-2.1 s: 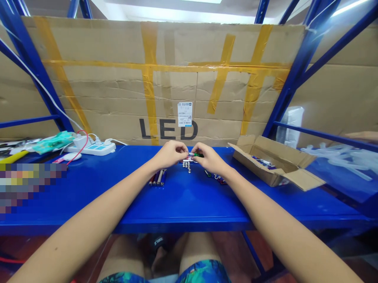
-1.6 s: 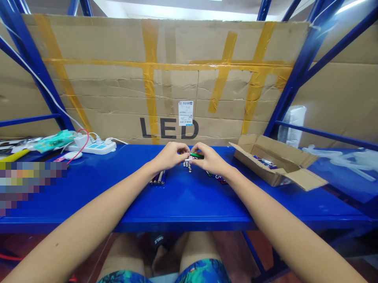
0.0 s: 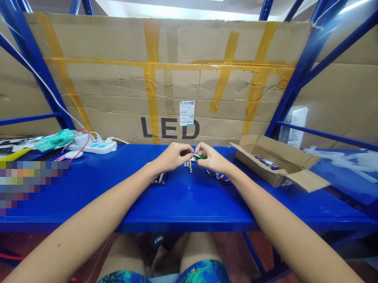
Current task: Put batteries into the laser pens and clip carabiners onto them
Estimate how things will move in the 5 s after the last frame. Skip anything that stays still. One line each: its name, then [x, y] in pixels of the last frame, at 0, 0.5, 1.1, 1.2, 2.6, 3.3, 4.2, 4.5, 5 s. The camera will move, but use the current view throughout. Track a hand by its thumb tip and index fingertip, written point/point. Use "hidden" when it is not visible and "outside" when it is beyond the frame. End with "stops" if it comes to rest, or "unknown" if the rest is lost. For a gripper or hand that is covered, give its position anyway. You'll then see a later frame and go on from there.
green laser pen: [199, 156] [200, 153] [198, 154] [199, 154] [204, 159] [201, 161] [186, 142] [189, 154] [188, 151]
green carabiner: [210, 174] [210, 174] [210, 174] [210, 174] [210, 174] [210, 174] [206, 171] [202, 164] [201, 156]
left hand: [193, 155]/[194, 157] [192, 154]/[192, 156] [192, 155]/[192, 157] [193, 155]/[193, 158] [199, 159]/[201, 162] [202, 154]/[198, 148] [187, 143]/[194, 140] [197, 156]/[200, 157] [192, 152]/[195, 154]
right hand: [195, 162]/[197, 155] [195, 155]/[198, 152] [199, 155]/[198, 157] [198, 155]/[198, 157] [202, 160]/[202, 164] [198, 152]/[199, 157] [206, 174]/[207, 174] [201, 160]/[202, 164] [198, 152]/[203, 155]

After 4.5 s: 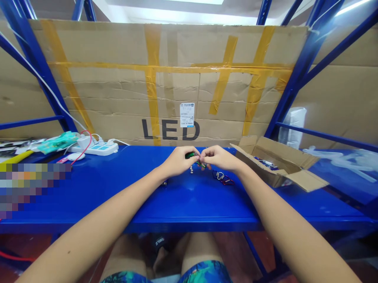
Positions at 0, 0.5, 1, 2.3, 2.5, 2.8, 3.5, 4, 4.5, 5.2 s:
green laser pen: [190, 155] [189, 152] [190, 153] [194, 154] [196, 157] [196, 156] [199, 151] stops
green carabiner: [203, 164] [201, 157] [203, 155] [201, 161] [204, 165] hidden hidden hidden hidden hidden
left hand: [198, 157]/[201, 158] [193, 153]/[195, 155] [197, 155]/[196, 149] [193, 155]/[196, 153] [195, 157]/[199, 158] [180, 133]/[191, 137] [172, 130]/[190, 137] stops
right hand: [201, 161]/[202, 165] [199, 153]/[204, 156] [202, 154]/[206, 154] [197, 154]/[196, 158] [198, 158]/[197, 159] [199, 156]/[202, 157] [203, 150]/[204, 151] stops

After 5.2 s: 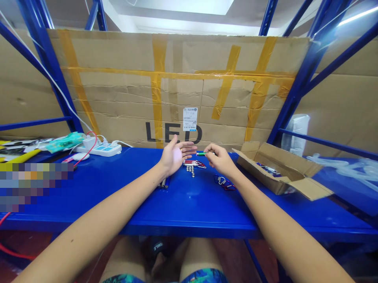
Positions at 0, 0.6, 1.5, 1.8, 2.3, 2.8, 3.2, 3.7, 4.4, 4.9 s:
left hand: [176, 133]/[194, 144] [176, 133]/[194, 144] [177, 133]/[194, 143] [177, 133]/[194, 144] [197, 157]/[199, 154] [193, 158]/[195, 156] [194, 159]/[196, 156] [193, 161]/[195, 156] [191, 154]/[193, 151] [193, 154]/[193, 153]

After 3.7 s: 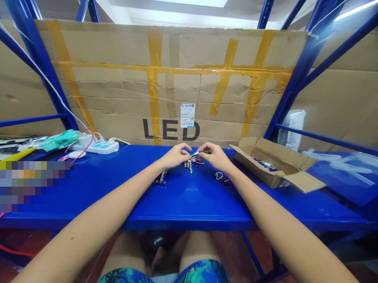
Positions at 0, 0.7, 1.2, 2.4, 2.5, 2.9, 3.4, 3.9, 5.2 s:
green laser pen: [196, 154] [193, 147] [193, 150] [191, 156] [191, 156] [192, 157] [192, 157] [188, 156] [188, 156]
blue laser pen: [165, 177] [165, 177] [165, 177] [165, 177] [165, 177] [165, 177] [165, 177] [165, 177] [200, 163]
left hand: [191, 157]/[192, 152] [189, 150]/[191, 147] [191, 150]/[191, 150] [187, 156]/[189, 155] [187, 156]/[189, 156] [187, 156]/[191, 156] [188, 155]/[191, 155] [179, 152]/[181, 153] [186, 178]/[181, 174]
right hand: [199, 154]/[200, 152] [199, 149]/[197, 153] [199, 150]/[200, 152] [200, 156]/[198, 159] [199, 157]/[198, 159] [200, 158]/[199, 159] [201, 156]/[199, 159] [206, 154]/[200, 155] [203, 169]/[204, 167]

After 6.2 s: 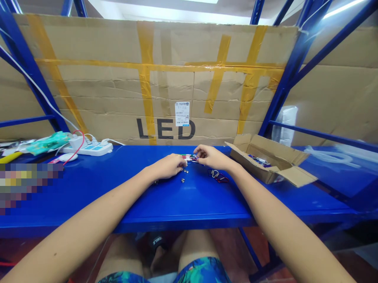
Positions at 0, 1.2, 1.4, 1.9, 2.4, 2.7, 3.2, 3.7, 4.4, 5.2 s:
silver pen end cap: [182, 181] [182, 181] [182, 181] [182, 181] [182, 181] [182, 181] [182, 181] [182, 181] [187, 158] [186, 158]
left hand: [181, 168]/[186, 170] [186, 157]/[191, 158] [183, 164]/[186, 166] [182, 170]/[184, 172] [189, 159]/[192, 161] [187, 167]/[188, 169] [186, 163]/[187, 165] [187, 160]/[189, 161] [184, 157]/[187, 159] [187, 159]/[187, 160]
right hand: [198, 160]/[195, 156] [194, 159]/[192, 158] [196, 158]/[194, 159] [195, 161]/[192, 162] [194, 162]/[191, 161] [198, 162]/[194, 163] [197, 164]/[194, 164] [195, 161]/[192, 161] [193, 161]/[189, 161] [190, 159]/[188, 161]

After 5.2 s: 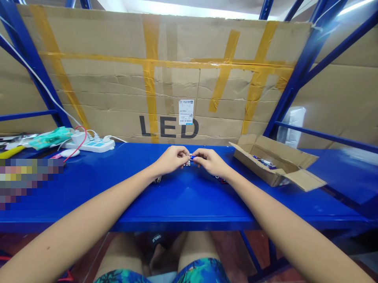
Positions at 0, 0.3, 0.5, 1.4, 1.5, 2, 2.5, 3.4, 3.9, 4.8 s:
blue laser pen: [194, 157] [198, 159] [198, 159] [194, 158] [194, 158] [191, 146] [182, 147] [189, 152] [189, 150] [191, 152]
blue carabiner: hidden hidden hidden hidden hidden [214, 173] [205, 170] [199, 158] [198, 154] [203, 150]
silver pen end cap: [190, 157] [191, 158] [191, 158] [193, 157] [193, 157] [184, 144] [179, 141] hidden hidden hidden
left hand: [191, 158]/[190, 160] [191, 160]/[191, 161] [191, 159]/[191, 160] [192, 162]/[192, 164] [193, 161]/[193, 163] [183, 145]/[182, 146] [179, 140]/[177, 140] [193, 155]/[193, 156] [194, 152]/[193, 153] [195, 154]/[195, 152]
right hand: [193, 158]/[192, 161] [191, 162]/[195, 157] [191, 162]/[196, 158] [194, 158]/[197, 164] [193, 158]/[197, 164] [210, 158]/[217, 163] [204, 173]/[205, 172] [196, 154]/[197, 157] [196, 150]/[202, 154] [202, 150]/[202, 154]

